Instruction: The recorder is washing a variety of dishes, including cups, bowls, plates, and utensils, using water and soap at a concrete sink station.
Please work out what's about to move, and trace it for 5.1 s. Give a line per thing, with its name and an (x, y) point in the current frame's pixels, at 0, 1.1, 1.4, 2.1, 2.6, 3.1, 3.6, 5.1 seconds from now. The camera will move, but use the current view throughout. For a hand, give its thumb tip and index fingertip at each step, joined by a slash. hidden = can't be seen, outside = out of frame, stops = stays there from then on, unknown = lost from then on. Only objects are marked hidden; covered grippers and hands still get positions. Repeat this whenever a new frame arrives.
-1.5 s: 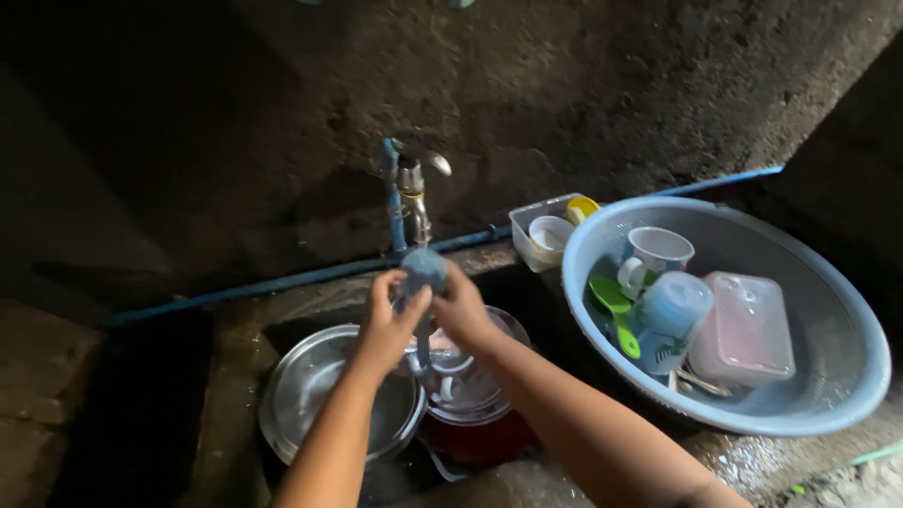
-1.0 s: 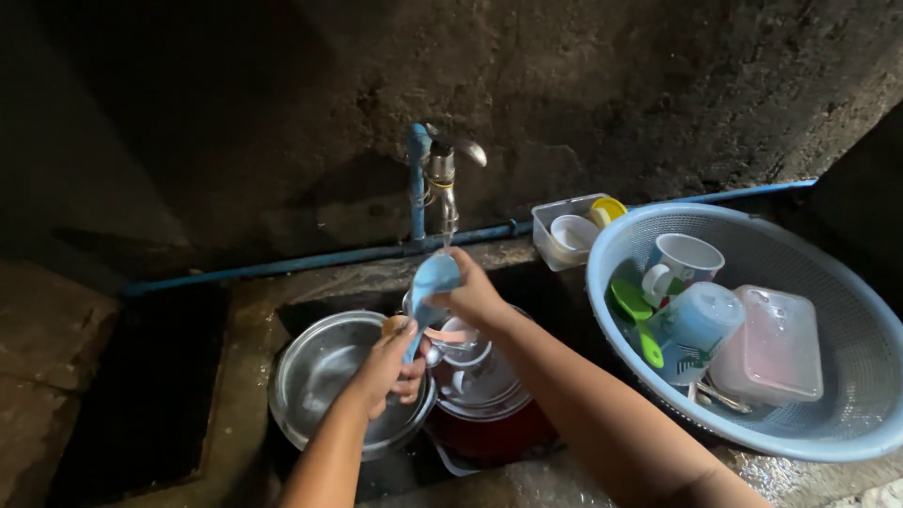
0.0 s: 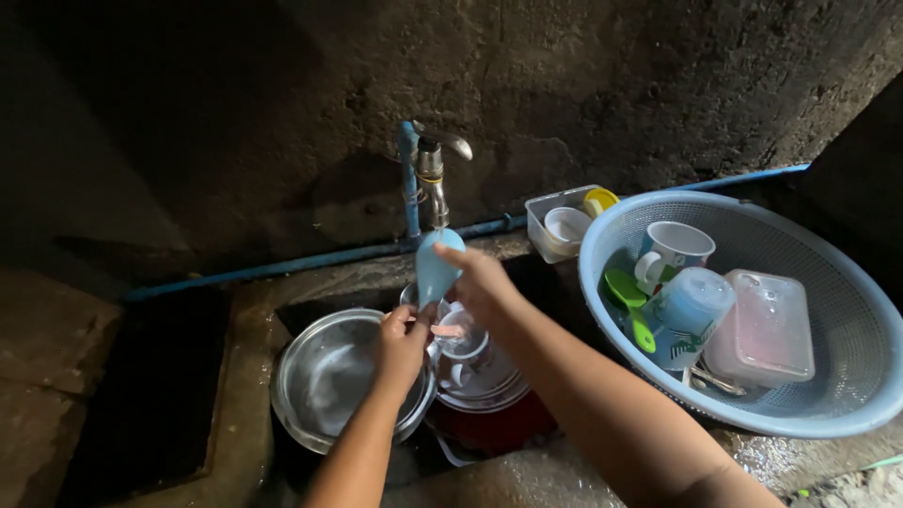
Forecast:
blue plastic rice paddle: (435, 277) (431, 270) (431, 270) (438, 274) (440, 280) (501, 238) (624, 241) (639, 304)
metal spoon: hidden hidden hidden hidden hidden (427, 341) (415, 287) (430, 274)
left hand: (430, 308)/(425, 319) (427, 316)/(414, 302) (427, 317)/(418, 305) (430, 314)/(427, 312) (435, 318)/(435, 328) (416, 345)/(421, 319) (424, 293)/(422, 293) (414, 316)/(426, 321)
right hand: (438, 252)/(428, 259) (436, 279)/(434, 270) (444, 273)/(440, 277) (445, 263)/(443, 278) (446, 252)/(442, 276) (503, 263)/(500, 257) (598, 237)/(622, 206) (432, 262)/(436, 244)

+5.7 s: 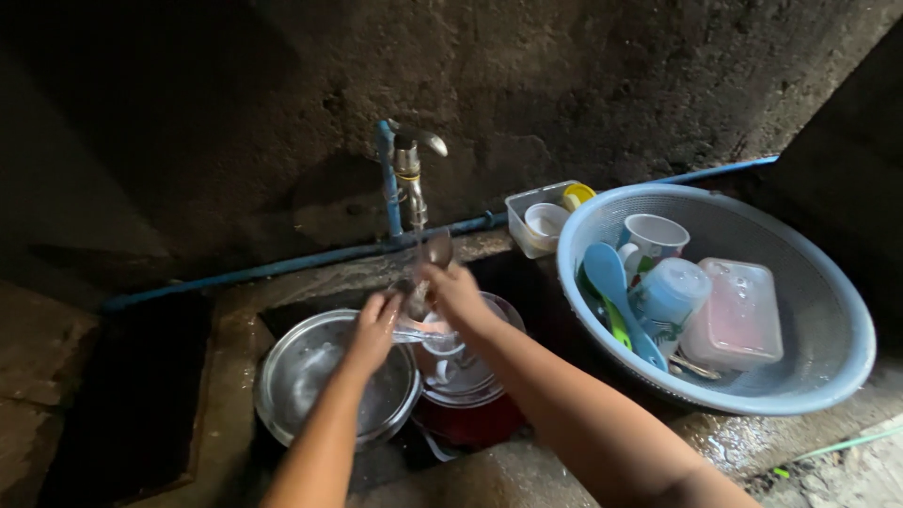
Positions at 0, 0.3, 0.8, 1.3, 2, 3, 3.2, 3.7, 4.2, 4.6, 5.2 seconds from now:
metal spoon: (430, 272) (556, 183) hidden hidden hidden hidden hidden hidden hidden hidden hidden
metal spoon: (412, 336) (399, 327) (393, 294) (403, 301) (400, 298) (415, 290) (444, 274) (581, 285) (606, 313) stops
metal spoon: hidden hidden (407, 341) (407, 341) hidden hidden hidden (406, 336) (381, 318) (394, 312) (399, 308)
left hand: (396, 302)/(402, 303) (393, 335)/(387, 320) (345, 299)/(344, 301) (395, 340)/(399, 348) (394, 334)/(400, 347) (408, 320)/(421, 329) (419, 322)/(416, 309) (410, 345)/(408, 329) (379, 315)/(381, 310) (359, 331)/(368, 326) (405, 362)/(415, 335)
right hand: (426, 264)/(423, 278) (557, 208)/(554, 220) (525, 244)/(532, 228) (408, 273)/(418, 254) (402, 290)/(407, 266) (408, 295)/(405, 306) (439, 273)/(438, 283) (592, 248)/(618, 205) (432, 315)/(426, 287) (415, 298)/(414, 294) (401, 305)/(407, 294)

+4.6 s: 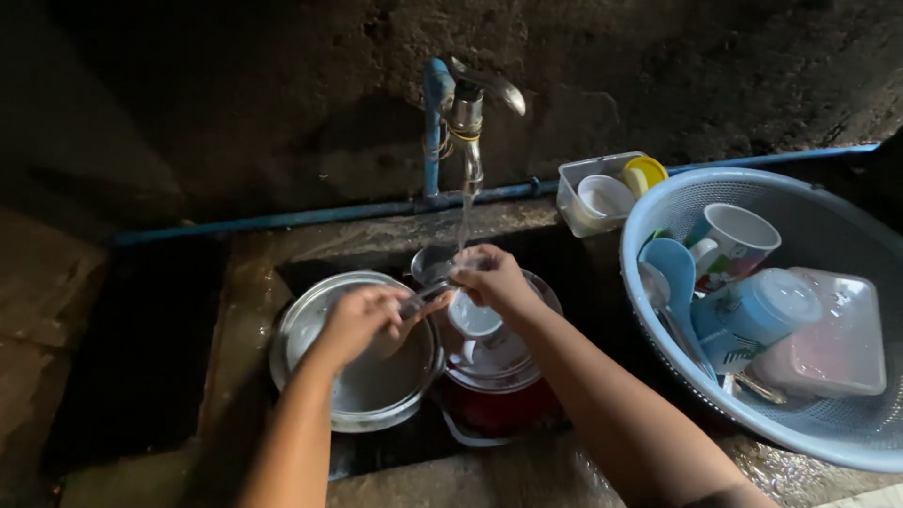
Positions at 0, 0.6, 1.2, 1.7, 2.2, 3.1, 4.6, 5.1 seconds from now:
metal spoon: (435, 288) (441, 284) (444, 280) (538, 221) hidden hidden hidden hidden
orange plastic rice paddle: (412, 320) (412, 320) (412, 320) (432, 317) (441, 312) (436, 275) (480, 260) (691, 297)
colorful cartoon mug: (476, 320) (476, 320) (476, 320) (476, 320) (476, 320) (476, 320) (476, 320) (472, 302)
left hand: (390, 298)/(400, 293) (436, 336)/(449, 308) (441, 319)/(454, 295) (438, 309)/(438, 288) (439, 310)/(432, 304) (432, 307)/(438, 311) (453, 286)/(461, 281) (461, 316)/(446, 297)
right hand: (455, 271)/(454, 265) (440, 278)/(446, 265) (440, 258)/(445, 260) (524, 232)/(526, 233) (644, 233)/(680, 201) (443, 261)/(435, 249) (471, 265)/(459, 270) (695, 218)/(753, 171)

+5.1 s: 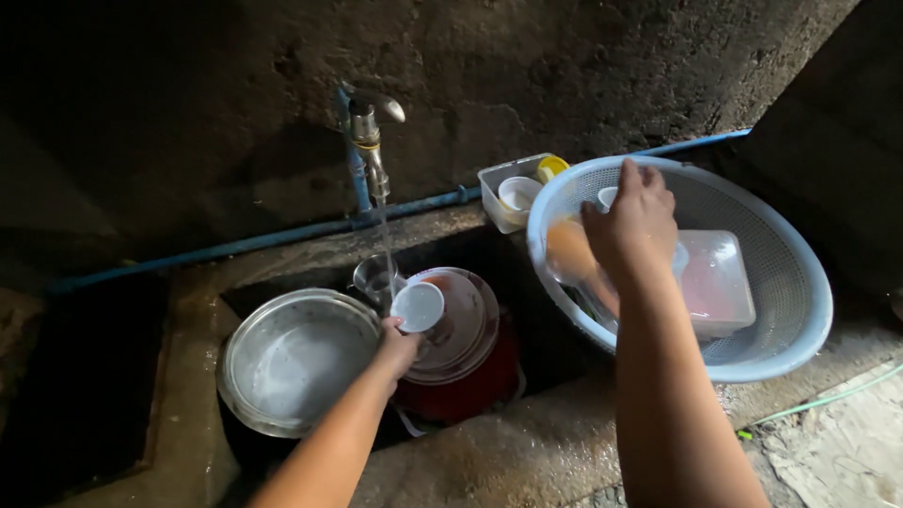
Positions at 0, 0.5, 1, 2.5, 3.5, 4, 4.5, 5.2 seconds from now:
orange plastic rice paddle: (586, 268) (627, 317) stops
colorful cartoon mug: (420, 312) (412, 325) (396, 311) (393, 259) (367, 264) (388, 276) (397, 269) (405, 261)
left hand: (419, 331)/(403, 317) (421, 347)/(401, 327) (357, 316)/(381, 317) (363, 255)/(364, 244) (339, 246)/(379, 256) (356, 270)/(392, 276) (363, 269)/(391, 275) (397, 254)/(386, 239)
right hand: (585, 205)/(619, 161) (439, 285)/(434, 254) (396, 274)/(378, 292) (383, 298)/(377, 285) (387, 299)/(374, 288) (390, 330)/(393, 304) (393, 321)/(402, 307) (438, 240)/(401, 252)

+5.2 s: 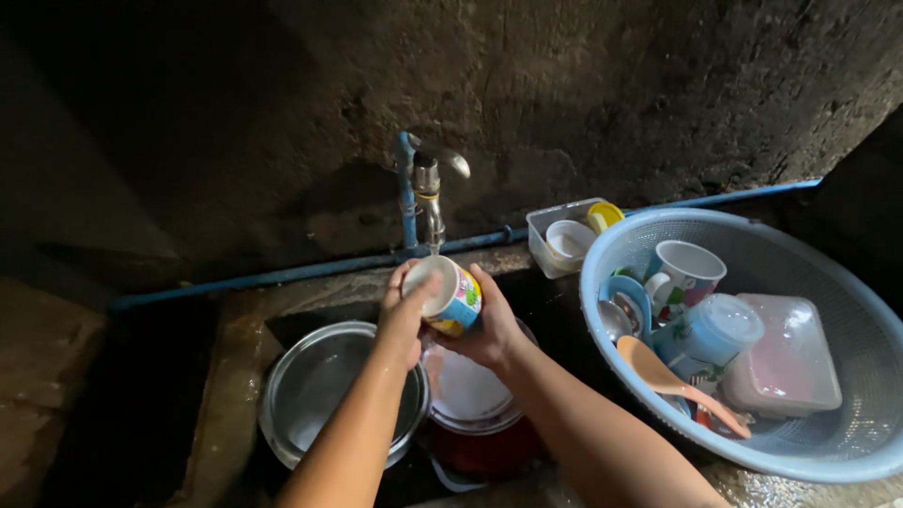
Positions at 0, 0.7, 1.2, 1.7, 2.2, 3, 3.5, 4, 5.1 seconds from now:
colorful cartoon mug: (444, 295) (433, 287) (439, 291) (429, 286) (431, 283) (515, 246) (689, 234) (680, 227) (670, 303)
left hand: (432, 279)/(421, 261) (398, 266)/(432, 272) (400, 270)/(431, 285) (388, 266)/(431, 274) (395, 271)/(432, 266) (466, 236)/(504, 230) (590, 291)/(584, 265) (586, 292)/(585, 273) (430, 323)/(416, 310)
right hand: (474, 266)/(435, 275) (433, 328)/(431, 307) (427, 337)/(413, 298) (422, 331)/(418, 298) (466, 247)/(453, 254) (550, 240)/(535, 234) (682, 260)/(752, 189) (668, 260)/(712, 188) (430, 166)/(427, 129)

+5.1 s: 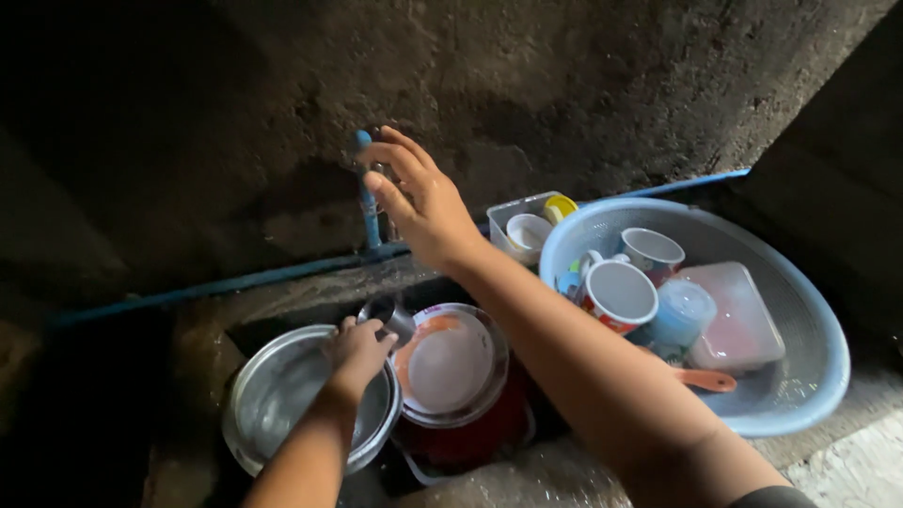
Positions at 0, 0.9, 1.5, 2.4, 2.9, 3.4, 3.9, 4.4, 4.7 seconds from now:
small steel cup: (387, 322) (389, 297) (398, 305) (385, 304) (410, 297) (401, 299) (440, 304) (624, 200) (620, 234)
metal faucet lever: (381, 159) (413, 156) stops
left hand: (395, 337)/(380, 325) (360, 291)/(396, 299) (365, 281)/(383, 306) (344, 288)/(389, 289) (374, 280)/(400, 283) (368, 284)/(396, 285) (391, 277)/(426, 287) (467, 261)/(476, 259) (418, 290)/(420, 279)
right hand: (379, 183)/(374, 147) (389, 309)/(403, 299) (388, 365)/(386, 317) (381, 313)/(378, 306) (434, 272)/(415, 289) (384, 330)/(381, 318) (459, 270)/(441, 287) (606, 216)/(599, 210) (532, 235)/(540, 215)

